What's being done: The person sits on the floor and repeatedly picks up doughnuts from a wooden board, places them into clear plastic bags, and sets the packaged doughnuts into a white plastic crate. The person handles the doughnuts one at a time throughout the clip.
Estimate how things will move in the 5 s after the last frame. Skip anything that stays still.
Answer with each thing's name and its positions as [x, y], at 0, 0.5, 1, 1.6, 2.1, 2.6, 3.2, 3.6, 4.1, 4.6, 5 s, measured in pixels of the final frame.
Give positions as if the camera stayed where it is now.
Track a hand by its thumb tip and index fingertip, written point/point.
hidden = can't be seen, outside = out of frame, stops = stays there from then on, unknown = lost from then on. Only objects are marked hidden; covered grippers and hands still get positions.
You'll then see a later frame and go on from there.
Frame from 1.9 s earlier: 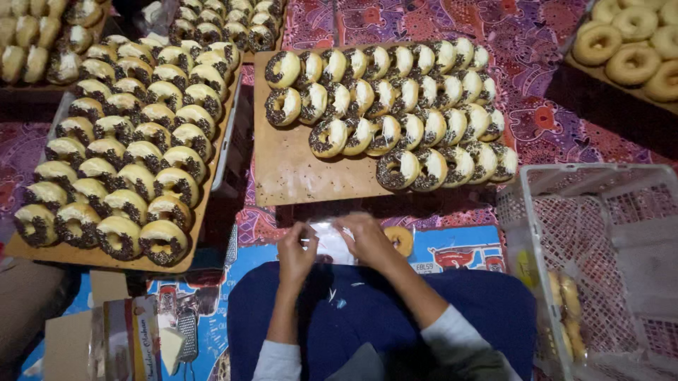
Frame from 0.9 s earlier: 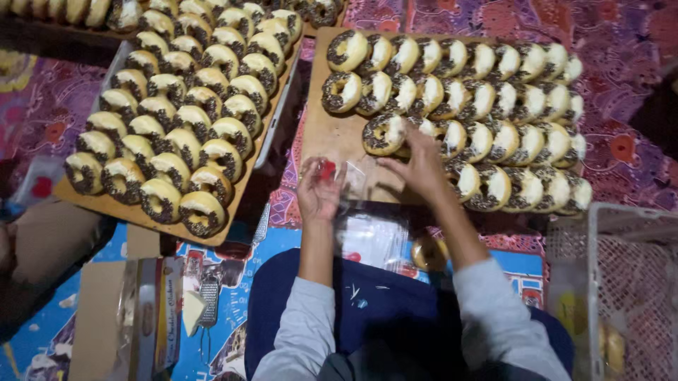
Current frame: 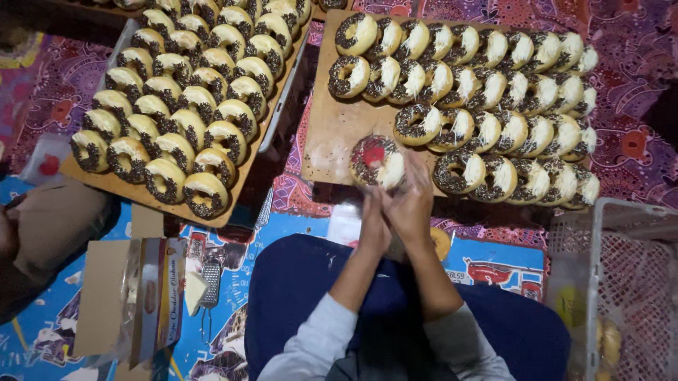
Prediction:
chocolate and cheese doughnut: [377, 164] [294, 275] [280, 310] [291, 294] [298, 302] [294, 311] [302, 307] [305, 309] [305, 314] [295, 286] [311, 289]
clear plastic bag with red logo: [375, 164] [299, 267] [286, 302] [298, 288] [305, 296] [302, 302] [307, 303] [309, 305] [308, 309] [295, 282] [313, 289]
left hand: [372, 183]/[370, 167] [269, 271]/[278, 266] [268, 290]/[274, 285] [264, 266]/[272, 263] [286, 261]/[293, 259] [276, 270]/[282, 271] [257, 292]/[279, 284] [278, 296]/[289, 292] [274, 297]/[276, 297] [263, 305]/[265, 307] [294, 315]/[294, 323]
right hand: [370, 188]/[399, 150] [305, 262]/[308, 253] [272, 289]/[255, 271] [299, 283]/[300, 285] [313, 303]/[306, 290] [331, 241]/[328, 231] [308, 275]/[293, 277] [307, 276]/[291, 278] [310, 281]/[295, 287] [312, 270]/[312, 276] [331, 282]/[337, 278]

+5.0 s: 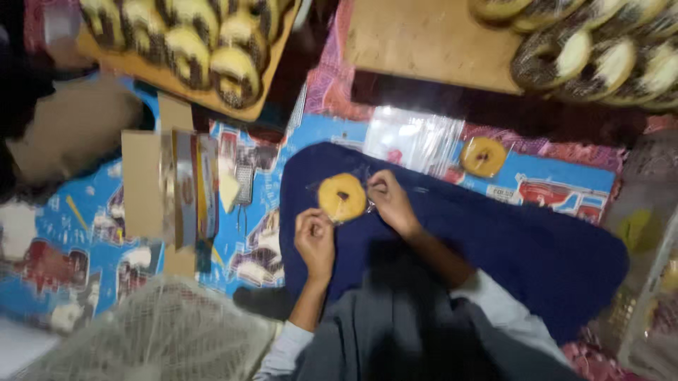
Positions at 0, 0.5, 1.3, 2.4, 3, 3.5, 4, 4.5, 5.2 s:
chocolate and cheese doughnut: [342, 197] [481, 167] stops
chocolate and cheese doughnut: [502, 4] [502, 4] [502, 4] [434, 66] [346, 153] [304, 208] [310, 203] [319, 201] [333, 199]
clear plastic bag with red logo: [344, 197] [478, 168] stops
clear plastic bag with red logo: hidden [405, 149] [452, 115] [410, 65] [350, 155] [315, 203] [319, 202] [324, 200] [330, 202]
left hand: [325, 219]/[325, 226] [397, 159]/[397, 147] [426, 148]/[428, 142] [362, 44]/[383, 21] [332, 165]/[330, 154] [294, 190]/[299, 184] [300, 190]/[305, 182] [298, 199]/[282, 185] [313, 212]/[314, 222]
right hand: [365, 190]/[371, 186] [489, 149]/[521, 135] [445, 111]/[460, 73] [424, 97]/[463, 33] [359, 161]/[358, 142] [299, 200]/[279, 182] [307, 198]/[295, 179] [336, 203]/[329, 182] [358, 197]/[366, 202]

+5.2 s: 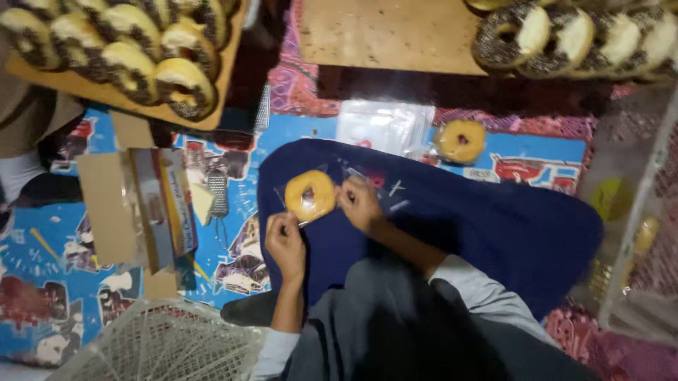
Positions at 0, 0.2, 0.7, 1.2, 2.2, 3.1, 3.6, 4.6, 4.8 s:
chocolate and cheese doughnut: [309, 196] [402, 164] [476, 151] outside [672, 179] hidden hidden hidden hidden
clear plastic bag with red logo: [308, 197] [396, 166] [464, 153] outside [663, 179] hidden hidden hidden hidden
clear plastic bag with red logo: [371, 179] [371, 179] [371, 179] [396, 194] [437, 162] [433, 144] [447, 137] [445, 125] [457, 113]
left hand: [290, 211]/[293, 221] [375, 182]/[374, 181] [460, 136]/[448, 141] [388, 172]/[375, 164] [442, 165]/[437, 161] [426, 137]/[428, 135] [467, 163]/[448, 115] [433, 129]/[438, 118] [447, 131]/[445, 127]
right hand: [336, 189]/[345, 193] [410, 151]/[403, 159] [485, 146]/[474, 133] [641, 193]/[629, 197] [651, 189]/[662, 179] [454, 129]/[452, 121] [462, 115]/[462, 107] [482, 121]/[480, 113] [477, 136]/[473, 129]

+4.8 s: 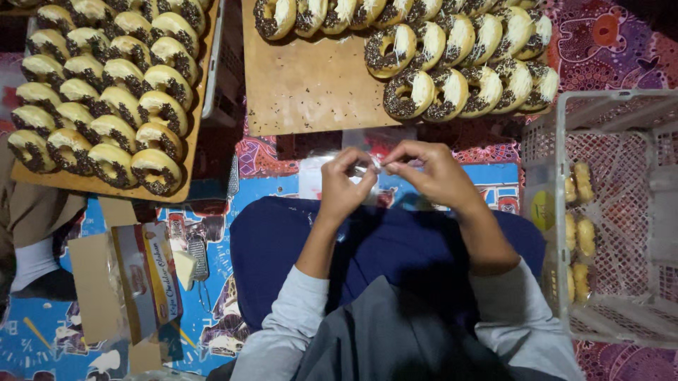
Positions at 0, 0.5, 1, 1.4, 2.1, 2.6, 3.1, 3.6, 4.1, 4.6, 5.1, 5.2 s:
chocolate and cheese doughnut: [409, 94] [409, 94] [408, 96] [358, 139] [268, 245] [263, 256] [264, 255] [264, 254] [264, 246] [248, 236] [387, 177] [394, 180]
clear plastic bag with red logo: [378, 151] [393, 146] [346, 132] [350, 132] [260, 240] [254, 255] [263, 221] [274, 222] [258, 244] [246, 236] [385, 178] [392, 180]
left hand: [370, 167]/[368, 164] [382, 176]/[356, 147] [306, 120]/[323, 116] [297, 126]/[318, 101] [236, 237]/[245, 230] [243, 252]/[248, 245] [247, 246]/[248, 237] [249, 245]/[253, 238] [220, 249]/[214, 235] [228, 257]/[235, 268] [321, 181]/[316, 170] [317, 187]/[316, 170]
right hand: [392, 168]/[388, 163] [385, 163]/[385, 127] [413, 120]/[430, 65] [353, 169]/[373, 117] [259, 236]/[264, 225] [243, 243]/[224, 228] [249, 250]/[234, 240] [253, 249]/[235, 236] [281, 237]/[272, 227] [271, 219]/[282, 225] [393, 167]/[395, 165] [403, 166]/[408, 162]

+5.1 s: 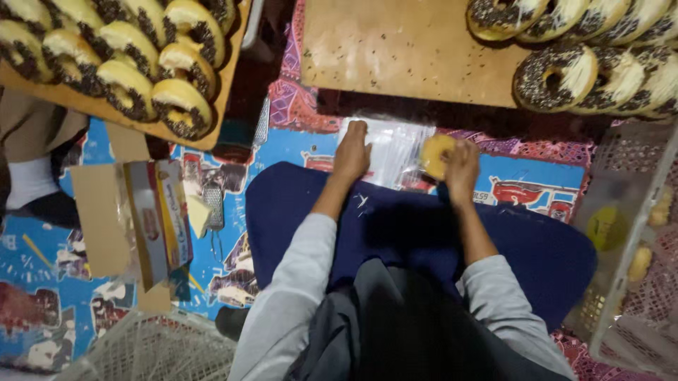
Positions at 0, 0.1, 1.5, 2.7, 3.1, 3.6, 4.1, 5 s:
chocolate and cheese doughnut: [505, 13] [505, 13] [505, 13] [369, 100] [285, 237] [290, 229] [284, 223] [404, 164]
clear plastic bag with red logo: [379, 150] [379, 150] [449, 60] [368, 100] [283, 232] [289, 223] [282, 221] [402, 164]
left hand: [368, 149]/[365, 134] [359, 153]/[363, 134] [422, 47]/[421, 13] [400, 161]/[381, 118] [259, 215]/[269, 210] [264, 225]/[269, 217] [232, 213]/[261, 197] [363, 159]/[359, 148]
right hand: [452, 147]/[453, 144] [463, 148]/[469, 144] [432, 91]/[432, 57] [389, 130]/[386, 80] [278, 232]/[285, 227] [309, 176]/[307, 152] [301, 193]/[290, 192] [424, 148]/[424, 145]

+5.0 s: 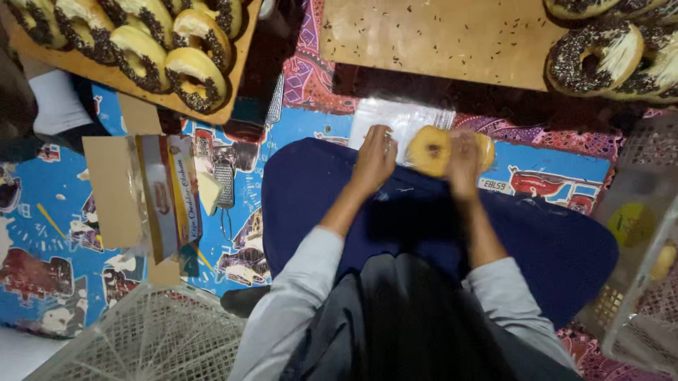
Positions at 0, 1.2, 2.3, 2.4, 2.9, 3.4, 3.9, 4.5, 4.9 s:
chocolate and cheese doughnut: [432, 151] [477, 157] stops
chocolate and cheese doughnut: [593, 58] [593, 58] [489, 105] [500, 97] [518, 106] [483, 90] [334, 194] [318, 203] [318, 211]
clear plastic bag with red logo: [431, 151] [476, 157] stops
clear plastic bag with red logo: [390, 127] [463, 115] [498, 84] [516, 71] [537, 73] [499, 94] [339, 189] [314, 203] [318, 212]
left hand: [392, 144]/[388, 131] [454, 142]/[439, 95] [494, 86]/[451, 51] [516, 111]/[471, 64] [503, 144]/[507, 131] [497, 130]/[478, 96] [313, 193]/[313, 186] [290, 203]/[291, 193] [265, 193]/[276, 176]
right hand: [453, 136]/[454, 134] [463, 148]/[479, 104] [487, 140]/[549, 93] [499, 128]/[565, 85] [506, 133]/[568, 100] [482, 124]/[522, 81] [356, 193]/[363, 185] [325, 169]/[314, 146] [330, 197]/[321, 187]

